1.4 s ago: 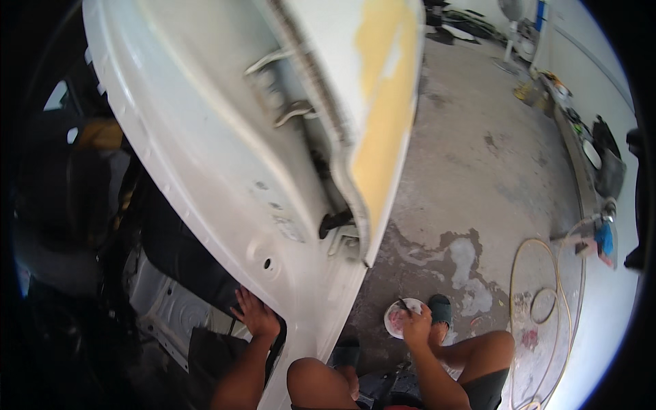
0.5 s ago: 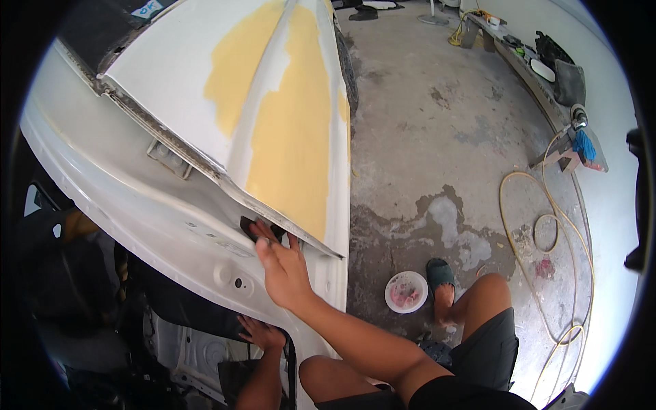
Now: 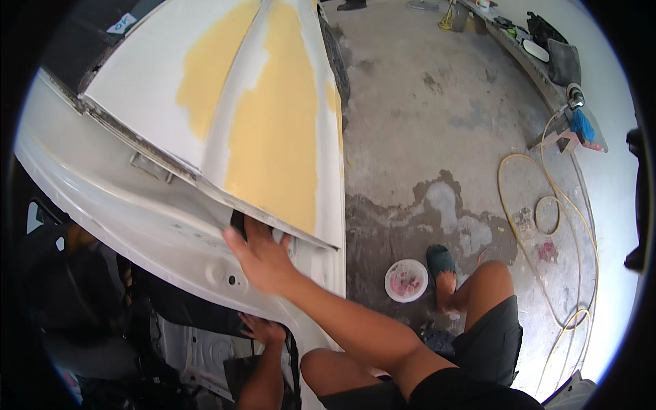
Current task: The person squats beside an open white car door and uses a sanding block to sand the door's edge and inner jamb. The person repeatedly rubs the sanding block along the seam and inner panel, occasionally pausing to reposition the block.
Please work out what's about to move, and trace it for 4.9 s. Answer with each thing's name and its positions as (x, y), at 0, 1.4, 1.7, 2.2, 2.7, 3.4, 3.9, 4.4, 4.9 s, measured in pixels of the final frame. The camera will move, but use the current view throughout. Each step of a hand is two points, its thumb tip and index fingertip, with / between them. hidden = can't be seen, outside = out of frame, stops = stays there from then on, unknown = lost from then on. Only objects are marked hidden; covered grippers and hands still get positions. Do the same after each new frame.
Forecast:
dark folded sandpaper: (239, 222) (239, 226) (238, 223) (220, 214) (221, 211) (198, 207) (180, 187) (186, 203) (198, 212)
right hand: (227, 237)/(252, 216) (232, 270)/(242, 220) (227, 269)/(236, 214) (215, 256)/(219, 202) (204, 247)/(213, 192) (181, 248)/(199, 183) (143, 232)/(192, 176) (166, 260)/(191, 186) (183, 255)/(186, 194)

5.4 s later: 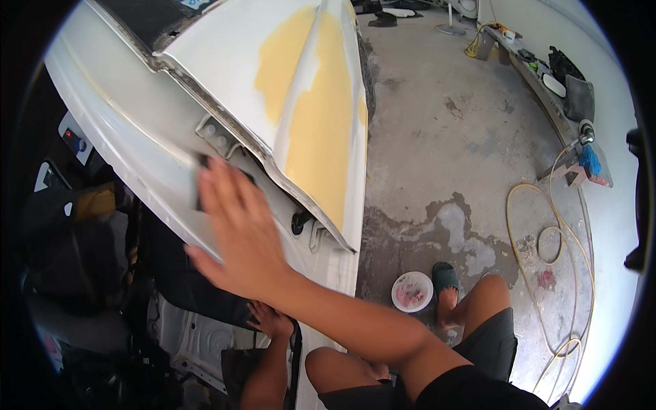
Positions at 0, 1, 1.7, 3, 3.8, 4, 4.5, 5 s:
dark folded sandpaper: (210, 176) (223, 179) (247, 180) (258, 180) (260, 178) (259, 177) (243, 163) (241, 162)
right hand: (212, 249)/(228, 177) (227, 248)/(239, 178) (235, 242)/(252, 177) (222, 230)/(263, 167) (219, 223)/(263, 168) (211, 223)/(259, 160) (205, 208)/(255, 155) (214, 212)/(256, 154)

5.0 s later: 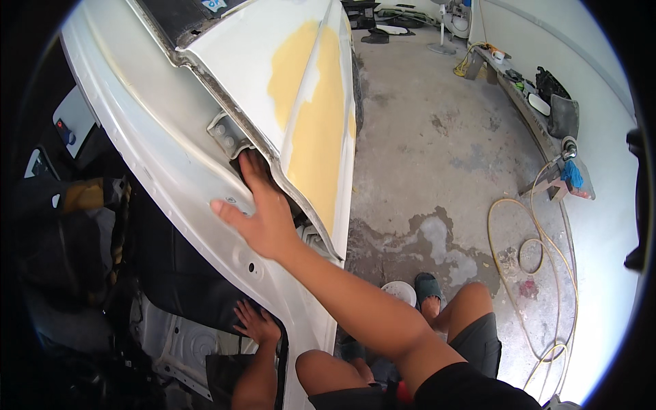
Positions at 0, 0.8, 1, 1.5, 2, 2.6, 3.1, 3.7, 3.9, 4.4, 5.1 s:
dark folded sandpaper: (243, 165) (275, 215) (321, 261) (390, 301) (398, 292) (289, 258) (258, 223) (340, 275) (387, 295) (385, 315) (391, 314)
left hand: (263, 310)/(244, 301) (262, 313)/(243, 304) (261, 309)/(242, 301) (260, 323)/(244, 314) (264, 323)/(246, 315) (260, 314)/(240, 308) (262, 321)/(244, 313) (256, 312)/(238, 304) (263, 325)/(253, 318) (370, 308)/(370, 322) (380, 315)/(380, 321)
right hand: (215, 211)/(256, 158) (264, 240)/(280, 207) (315, 265)/(313, 258) (391, 306)/(395, 305) (400, 294)/(401, 294) (291, 274)/(295, 254) (272, 256)/(267, 224) (353, 272)/(343, 269) (381, 283)/(381, 282) (387, 302)/(384, 302) (389, 296)/(386, 298)

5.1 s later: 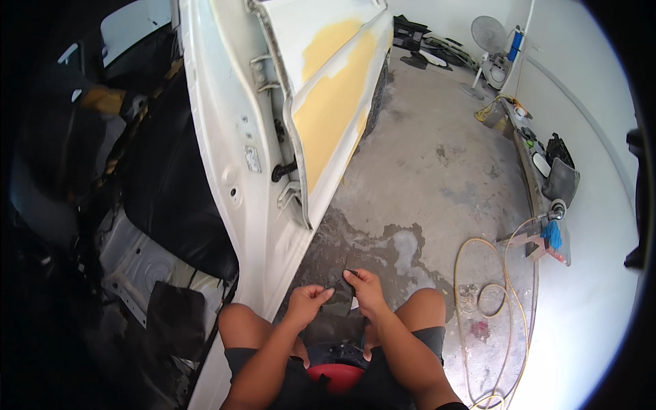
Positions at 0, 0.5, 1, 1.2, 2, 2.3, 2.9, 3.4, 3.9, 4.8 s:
dark folded sandpaper: (340, 292) (331, 302) (331, 295) (329, 297) (321, 280) (327, 286) (333, 290) (328, 299) (307, 272) (264, 208)
left hand: (330, 289)/(328, 297) (321, 292)/(316, 301) (315, 290)/(309, 300) (315, 289)/(309, 299) (304, 272)/(312, 276) (315, 271)/(318, 274) (326, 288)/(321, 297) (317, 302)/(312, 296) (214, 257)/(207, 250) unknown
right hand: (343, 273)/(341, 275) (329, 277)/(337, 281) (330, 279)/(332, 281) (331, 275)/(330, 276) (323, 289)/(326, 276) (335, 275)/(336, 279) (330, 273)/(333, 280) (327, 280)/(321, 288) (343, 307)/(344, 308) (252, 209)/(265, 187)

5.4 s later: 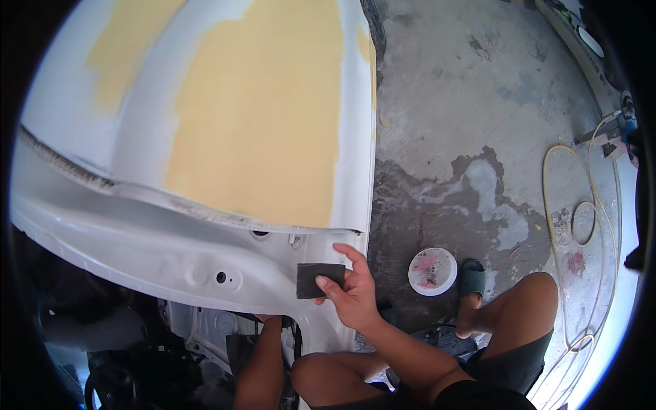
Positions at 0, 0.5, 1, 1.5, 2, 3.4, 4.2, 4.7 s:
dark folded sandpaper: (319, 280) (319, 288) (265, 266) (269, 268) (267, 261) (224, 235) (172, 198) (169, 185)
right hand: (323, 279)/(320, 254) (317, 296)/(311, 275) (268, 275)/(257, 247) (272, 279)/(264, 248) (262, 268)/(250, 242) (219, 248)/(204, 215) (192, 219)/(183, 190) (188, 213)/(193, 195)

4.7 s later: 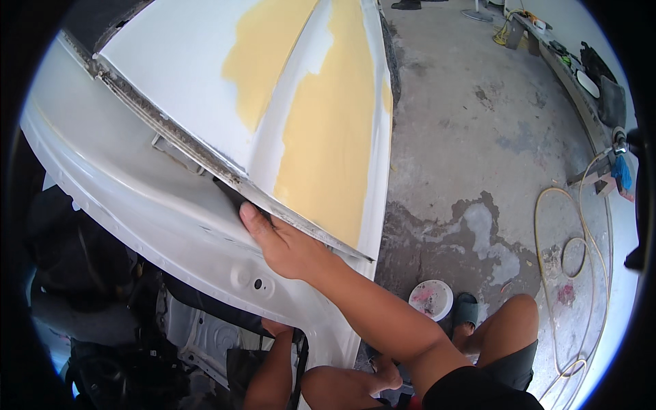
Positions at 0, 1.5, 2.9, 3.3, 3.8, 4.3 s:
dark folded sandpaper: (232, 196) (253, 188) (250, 177) (250, 170) (247, 177) (249, 183)
right hand: (252, 221)/(248, 208) (251, 203)/(258, 181) (248, 188)/(255, 174) (246, 187)/(257, 175) (242, 188)/(246, 176) (248, 197)/(251, 183)

